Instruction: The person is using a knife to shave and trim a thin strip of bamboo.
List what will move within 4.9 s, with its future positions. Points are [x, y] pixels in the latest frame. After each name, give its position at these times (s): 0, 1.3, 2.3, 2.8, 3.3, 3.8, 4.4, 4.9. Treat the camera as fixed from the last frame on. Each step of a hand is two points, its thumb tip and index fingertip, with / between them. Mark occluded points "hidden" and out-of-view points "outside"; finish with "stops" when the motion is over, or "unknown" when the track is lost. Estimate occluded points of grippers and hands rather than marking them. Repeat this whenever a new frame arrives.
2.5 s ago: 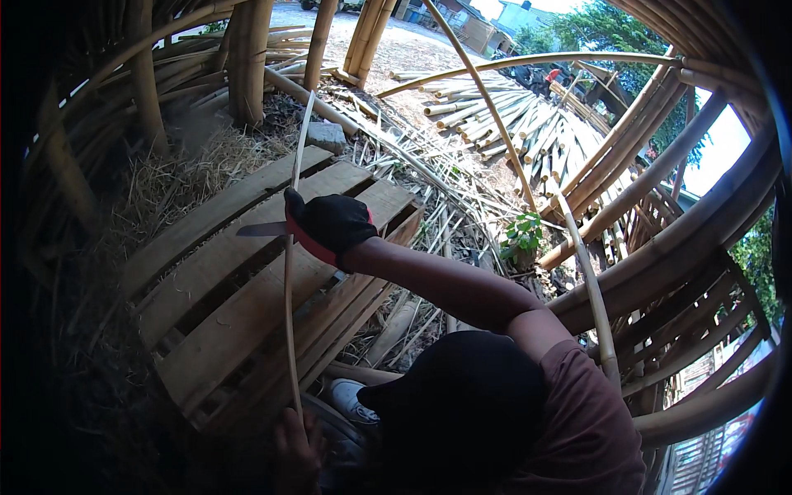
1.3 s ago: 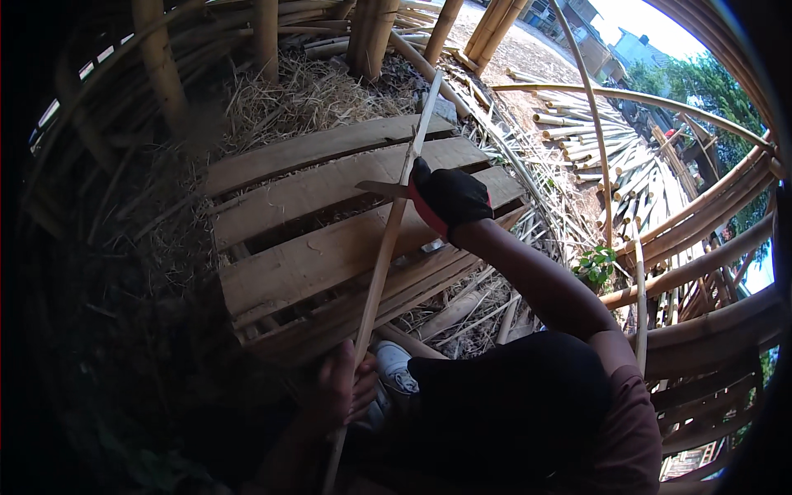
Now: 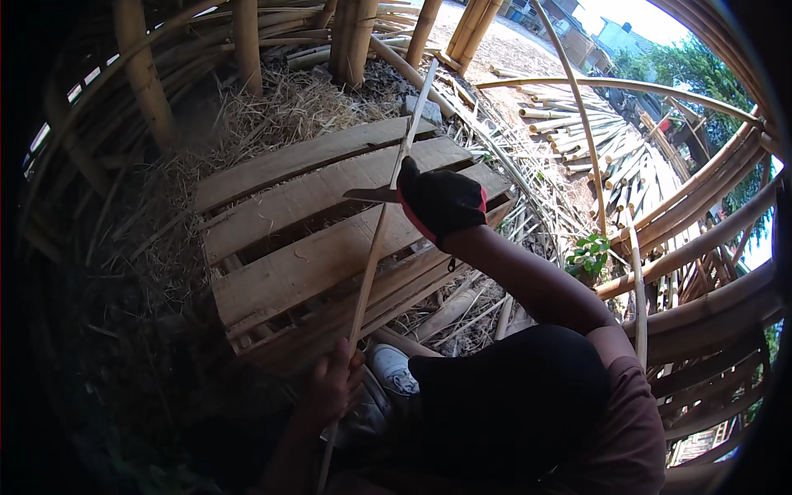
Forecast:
thin bamboo strip: [372, 260] [369, 285] [374, 248] [366, 259] [372, 257] [370, 260] [371, 273] [369, 266]
knife: [379, 196] [350, 267] [370, 191] [358, 226] [382, 180] [368, 223] [357, 260] [391, 166]
right hand: [400, 175]/[412, 184] [358, 229]/[376, 232] [397, 195]/[403, 194] [387, 224]/[391, 223] [396, 205]/[407, 210] [396, 224]/[409, 227] [389, 250]/[395, 248] [404, 212]/[413, 219]

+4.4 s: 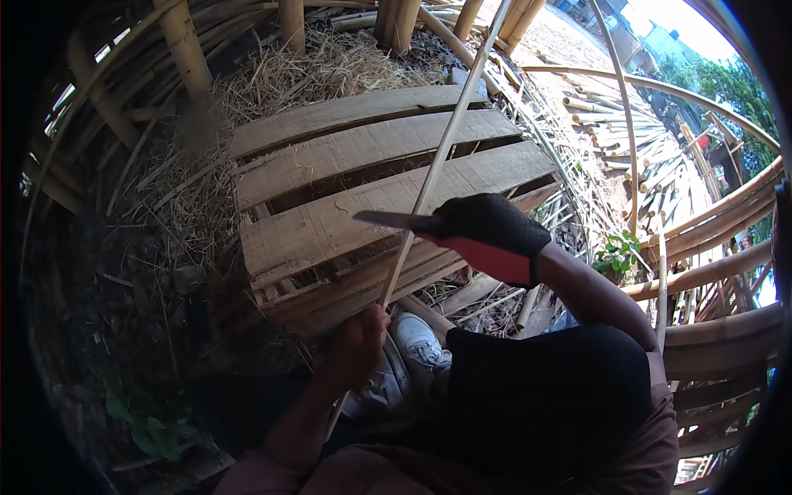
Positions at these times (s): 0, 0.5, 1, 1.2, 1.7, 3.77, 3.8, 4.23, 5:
thin bamboo strip: [408, 238] [407, 229] [412, 230] [420, 224] [412, 228] [411, 229] [411, 229] [408, 226] [402, 231]
knife: [398, 220] [444, 129] [423, 167] [438, 173] [478, 97] [381, 270] [381, 276] [402, 260] [444, 204]
right hand: [434, 214]/[439, 214] [453, 177]/[459, 187] [459, 177]/[458, 192] [454, 189]/[457, 194] [485, 147]/[481, 184] [427, 262]/[438, 249] [426, 267]/[440, 256] [429, 251]/[434, 243] [479, 187]/[476, 178]

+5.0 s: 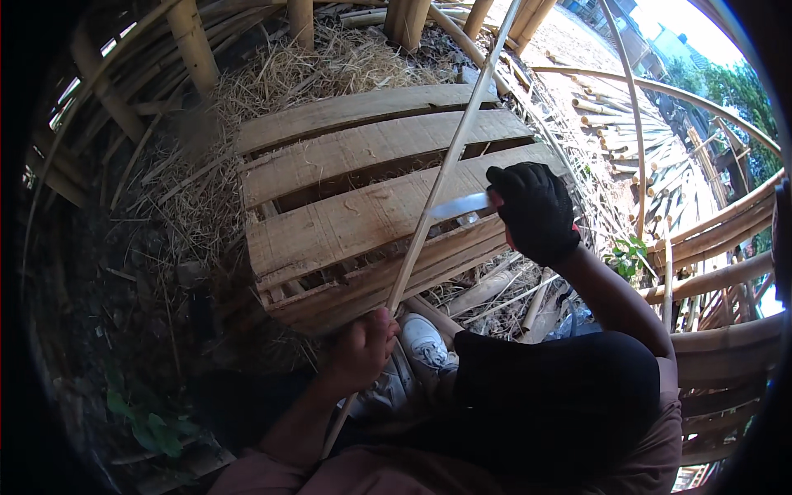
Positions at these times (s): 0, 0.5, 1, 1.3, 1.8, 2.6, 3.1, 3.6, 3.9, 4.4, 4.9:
thin bamboo strip: [422, 230] [428, 222] [426, 230] [424, 229] [426, 232] [422, 261] [277, 201] [269, 204] stops
knife: [467, 204] [418, 237] [399, 272] [398, 271] [429, 197] [419, 240] [419, 159] [466, 153] [340, 172] [474, 121] [374, 133]
left hand: [385, 298]/[391, 336] [376, 295]/[390, 336] [383, 299]/[394, 336] [384, 301]/[393, 336] [386, 310]/[394, 342] [392, 322]/[412, 305] [257, 280]/[285, 290] [248, 278]/[279, 291] [249, 275]/[275, 285] stops
right hand: [503, 188]/[501, 179] [451, 241]/[459, 223] [435, 269]/[447, 260] [434, 257]/[450, 248] [448, 210]/[468, 205] [446, 244]/[467, 220] [463, 193]/[444, 157] [494, 184]/[480, 160] [401, 188]/[367, 161] [497, 133]/[492, 124] [424, 148]/[395, 124]

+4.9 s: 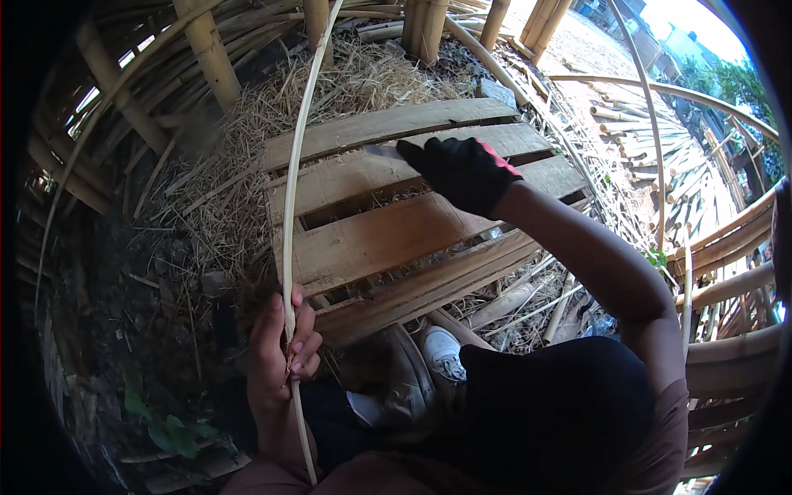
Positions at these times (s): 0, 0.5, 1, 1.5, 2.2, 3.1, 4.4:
thin bamboo strip: [288, 229] [297, 231] [286, 239] [386, 239] [433, 255] [445, 252] [436, 254]
knife: [387, 152] [469, 117] [377, 172] [520, 105] [402, 305] [410, 300] [423, 259]
left hand: [271, 289]/[296, 301] [277, 284]/[304, 296] [270, 287]/[296, 298] [349, 317]/[368, 340] [397, 322]/[410, 354] [410, 335]/[410, 354] [404, 318]/[414, 340]
right hand: [437, 165]/[408, 142] [466, 120]/[473, 125] [428, 182]/[400, 164] [525, 126]/[530, 117] [436, 312]/[454, 298] [433, 304]/[467, 284] [456, 248]/[478, 237]

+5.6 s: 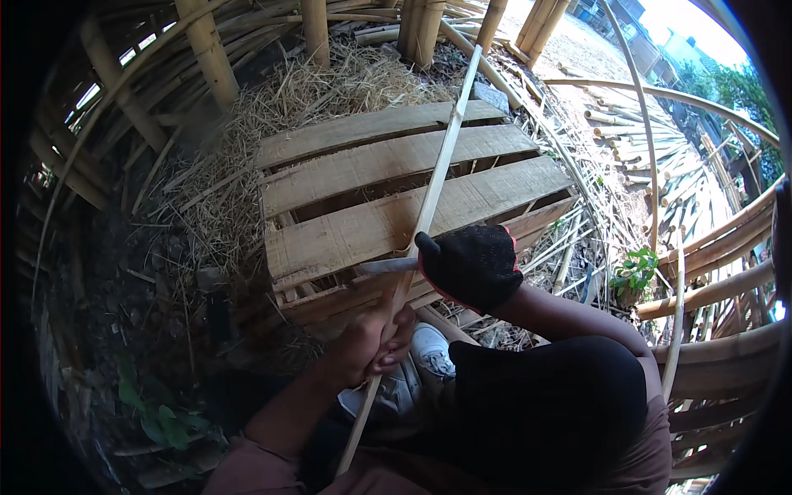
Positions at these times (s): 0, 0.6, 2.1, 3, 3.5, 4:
thin bamboo strip: [413, 254] [401, 253] [398, 233] [392, 227] [387, 224] [389, 216]
knife: [394, 265] [407, 212] [403, 209] [412, 200] [403, 199] [479, 147]
left hand: [388, 287]/[406, 321] [401, 261]/[384, 266] [387, 235]/[380, 220] [382, 231]/[373, 219] [383, 225]/[370, 228] [388, 220]/[372, 224]
right hand: [423, 250]/[438, 252] [433, 192]/[461, 223] [428, 220]/[438, 227] [440, 215]/[456, 220] [430, 206]/[437, 206] [470, 176]/[484, 179]

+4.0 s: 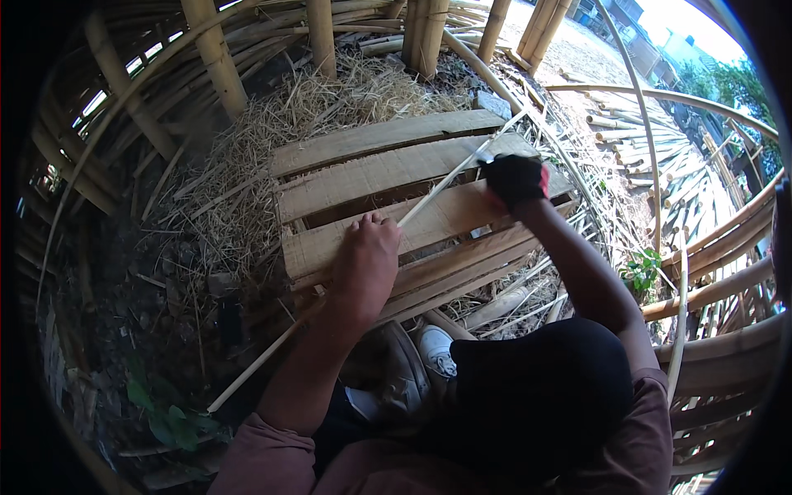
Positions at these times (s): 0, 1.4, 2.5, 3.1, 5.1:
thin bamboo strip: [401, 223] [386, 229] [390, 226] [397, 225] [398, 231]
knife: [484, 157] [423, 162] [518, 157] [468, 141] [467, 168]
left hand: [400, 226]/[385, 230] [387, 231]/[375, 226] [384, 234]/[376, 222] [380, 234]/[373, 230] [394, 234]/[383, 239]
right hand: [476, 184]/[489, 188] [434, 191]/[431, 186] [523, 166]/[529, 168] [480, 155]/[483, 159] [480, 177]/[484, 177]

